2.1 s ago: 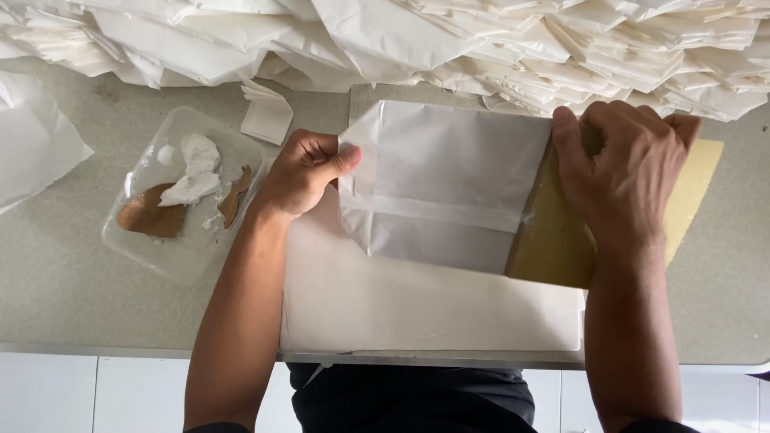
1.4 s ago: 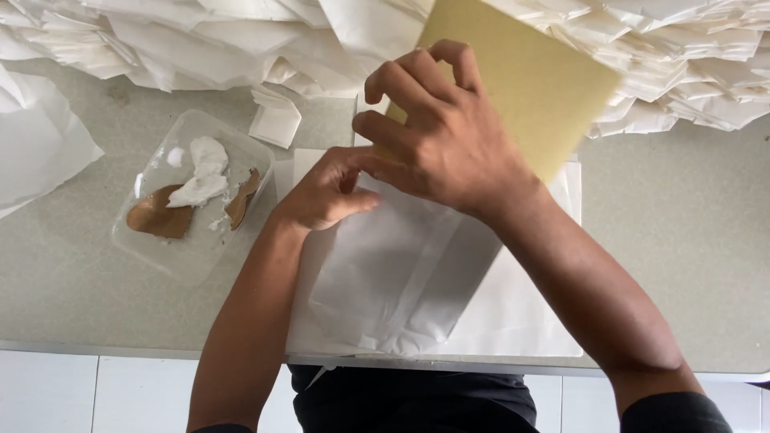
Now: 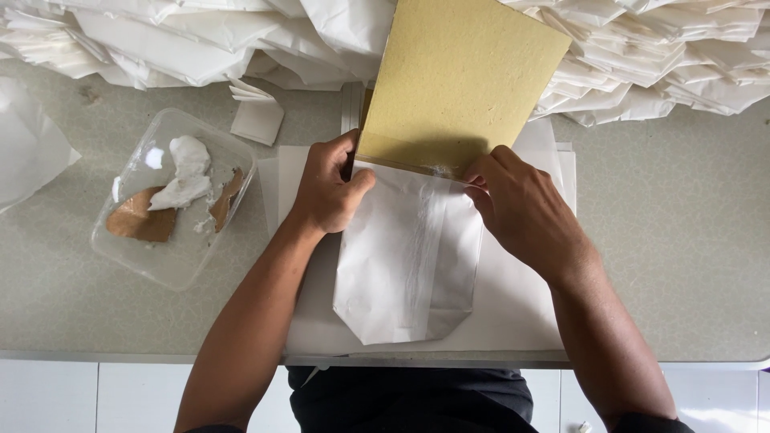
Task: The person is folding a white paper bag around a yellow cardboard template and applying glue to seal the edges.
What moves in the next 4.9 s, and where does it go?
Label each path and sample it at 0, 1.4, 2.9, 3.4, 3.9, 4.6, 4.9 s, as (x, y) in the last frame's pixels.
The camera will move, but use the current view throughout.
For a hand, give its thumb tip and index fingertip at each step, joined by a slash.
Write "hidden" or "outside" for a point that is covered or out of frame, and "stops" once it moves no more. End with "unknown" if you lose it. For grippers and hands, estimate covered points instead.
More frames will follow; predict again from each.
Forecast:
white paper bag: (409, 255) (413, 255) (415, 270) (425, 275) (428, 280) (432, 290) (433, 292)
yellow cardboard template: (455, 87) (460, 79) (435, 99) (421, 116) stops
left hand: (363, 181)/(380, 169) (369, 176)/(373, 175) (348, 188)/(326, 206) (445, 204)/(439, 202) (446, 206)/(448, 200) (458, 204)/(458, 199) (454, 203)/(447, 194)
right hand: (476, 195)/(471, 184) (473, 189)/(475, 191) (461, 188)/(468, 186) (484, 161)/(492, 158) (486, 157)/(491, 156) (495, 154)/(499, 152) (495, 156)/(498, 154)

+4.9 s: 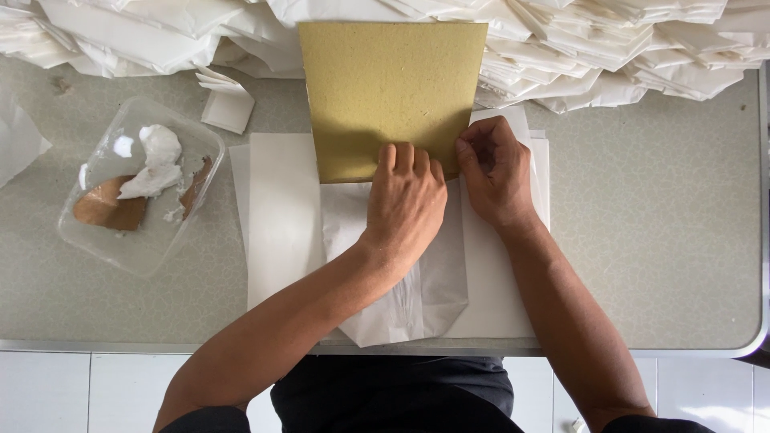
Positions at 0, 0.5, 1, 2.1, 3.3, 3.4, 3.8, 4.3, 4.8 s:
white paper bag: (404, 279) (401, 271) (407, 282) (405, 278) (407, 281) (407, 281) (401, 272) (395, 263) (393, 260)
left hand: (425, 190)/(418, 182) (415, 199)/(421, 190) (431, 196)/(429, 198) (424, 191)/(423, 187) (432, 188)/(430, 184) (434, 188)/(430, 187) (420, 199)/(425, 187) (385, 197)/(396, 180) (368, 163)/(373, 165)
right hand: (464, 143)/(466, 140) (464, 141)/(467, 141) (462, 142)/(465, 141) (463, 143)/(465, 140) (462, 142)/(467, 139) (463, 142)/(467, 139) (465, 144)/(468, 142) (422, 195)/(431, 182) (404, 189)/(412, 186)

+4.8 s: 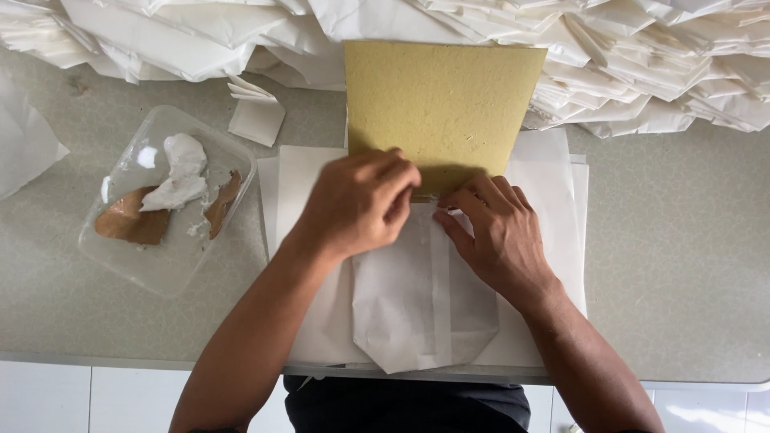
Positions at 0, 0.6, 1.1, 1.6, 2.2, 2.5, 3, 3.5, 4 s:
left hand: (405, 187)/(411, 189) (369, 209)/(364, 211) (373, 216)/(377, 214) (384, 216)/(389, 215) (389, 216)/(394, 212) (403, 210)/(400, 208) (430, 213)/(435, 210) (421, 216)/(419, 219) (416, 216)/(414, 220)
right hand: (439, 213)/(447, 210) (441, 214)/(452, 212) (441, 215)/(451, 214) (437, 212)/(444, 210) (440, 206)/(443, 206) (450, 208)/(448, 204) (463, 220)/(463, 213) (450, 218)/(444, 211) (446, 222)/(444, 212)

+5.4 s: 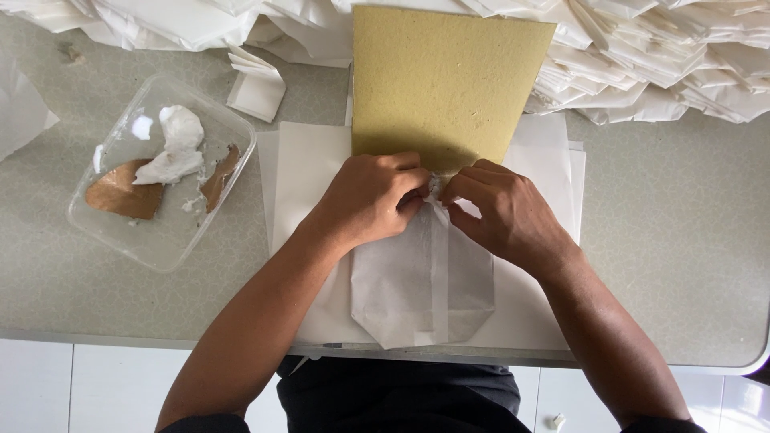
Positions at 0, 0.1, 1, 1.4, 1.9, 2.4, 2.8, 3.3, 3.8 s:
left hand: (416, 197)/(415, 200) (416, 197)/(415, 200) (423, 189)/(423, 194) (424, 190)/(426, 191) (425, 190)/(427, 191) (429, 186)/(428, 188) (431, 187)/(428, 188) (403, 213)/(387, 196) (418, 189)/(384, 193)
right hand: (452, 206)/(449, 203) (454, 204)/(451, 201) (465, 195)/(464, 190) (483, 195)/(477, 183) (491, 193)/(480, 187) (479, 194)/(468, 185) (463, 192)/(456, 185) (447, 197)/(445, 189) (449, 196)/(447, 189)

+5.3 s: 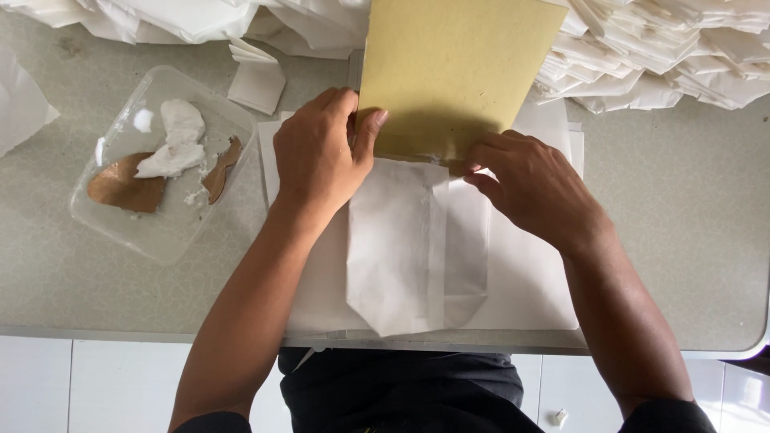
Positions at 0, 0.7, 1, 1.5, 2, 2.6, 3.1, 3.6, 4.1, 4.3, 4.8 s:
white paper bag: (417, 247) (407, 253) (406, 259) (410, 258) (408, 256) (407, 256) (407, 254) (408, 254) (407, 255) (408, 254) (409, 261)
yellow cardboard template: (452, 77) (480, 90) (485, 95) (492, 101) (492, 100) (489, 97) (487, 95) (484, 95) (486, 93) (491, 94) (501, 93)
left hand: (386, 114)/(353, 126) (391, 115)/(378, 116) (399, 119)/(383, 120) (402, 120)/(388, 115) (402, 122)/(386, 120) (401, 121)/(378, 126) (400, 120)/(378, 124) (401, 120)/(377, 125) (399, 118)/(378, 123) (392, 116)/(374, 128) (391, 121)/(383, 132)
right hand: (473, 182)/(468, 176) (474, 191)/(483, 202) (477, 197)/(483, 210) (481, 201)/(469, 199) (472, 213)/(469, 192) (455, 202)/(459, 207) (453, 203)/(463, 208) (456, 202)/(460, 204) (436, 189)/(445, 168) (413, 189)/(412, 164) (398, 182)/(406, 179)

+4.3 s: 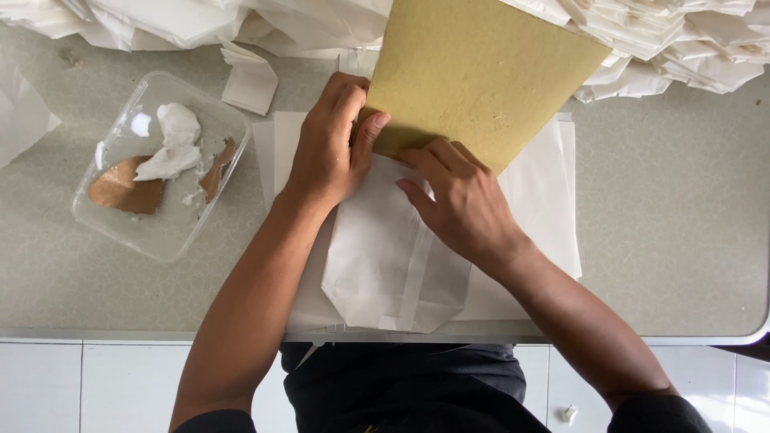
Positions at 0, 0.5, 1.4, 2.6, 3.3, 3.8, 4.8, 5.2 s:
white paper bag: (399, 245) (400, 251) (412, 238) (396, 243) (365, 208) (371, 197) (363, 210) (363, 213)
yellow cardboard template: (474, 84) (482, 82) (501, 67) (524, 105) (513, 213) (509, 215) (506, 224) (507, 227)
left hand: (378, 110)/(361, 123) (374, 112)/(370, 125) (385, 159)/(402, 104) (386, 184)/(421, 117) (326, 110)/(354, 80) (360, 142)/(366, 111) (395, 180)/(382, 123) (384, 177)/(382, 110)
right hand: (403, 182)/(401, 157) (388, 175)/(396, 172) (419, 155)/(413, 158) (424, 168)/(425, 164) (450, 149)/(461, 145) (456, 183)/(440, 138) (438, 118)/(439, 123) (457, 101)/(458, 108)

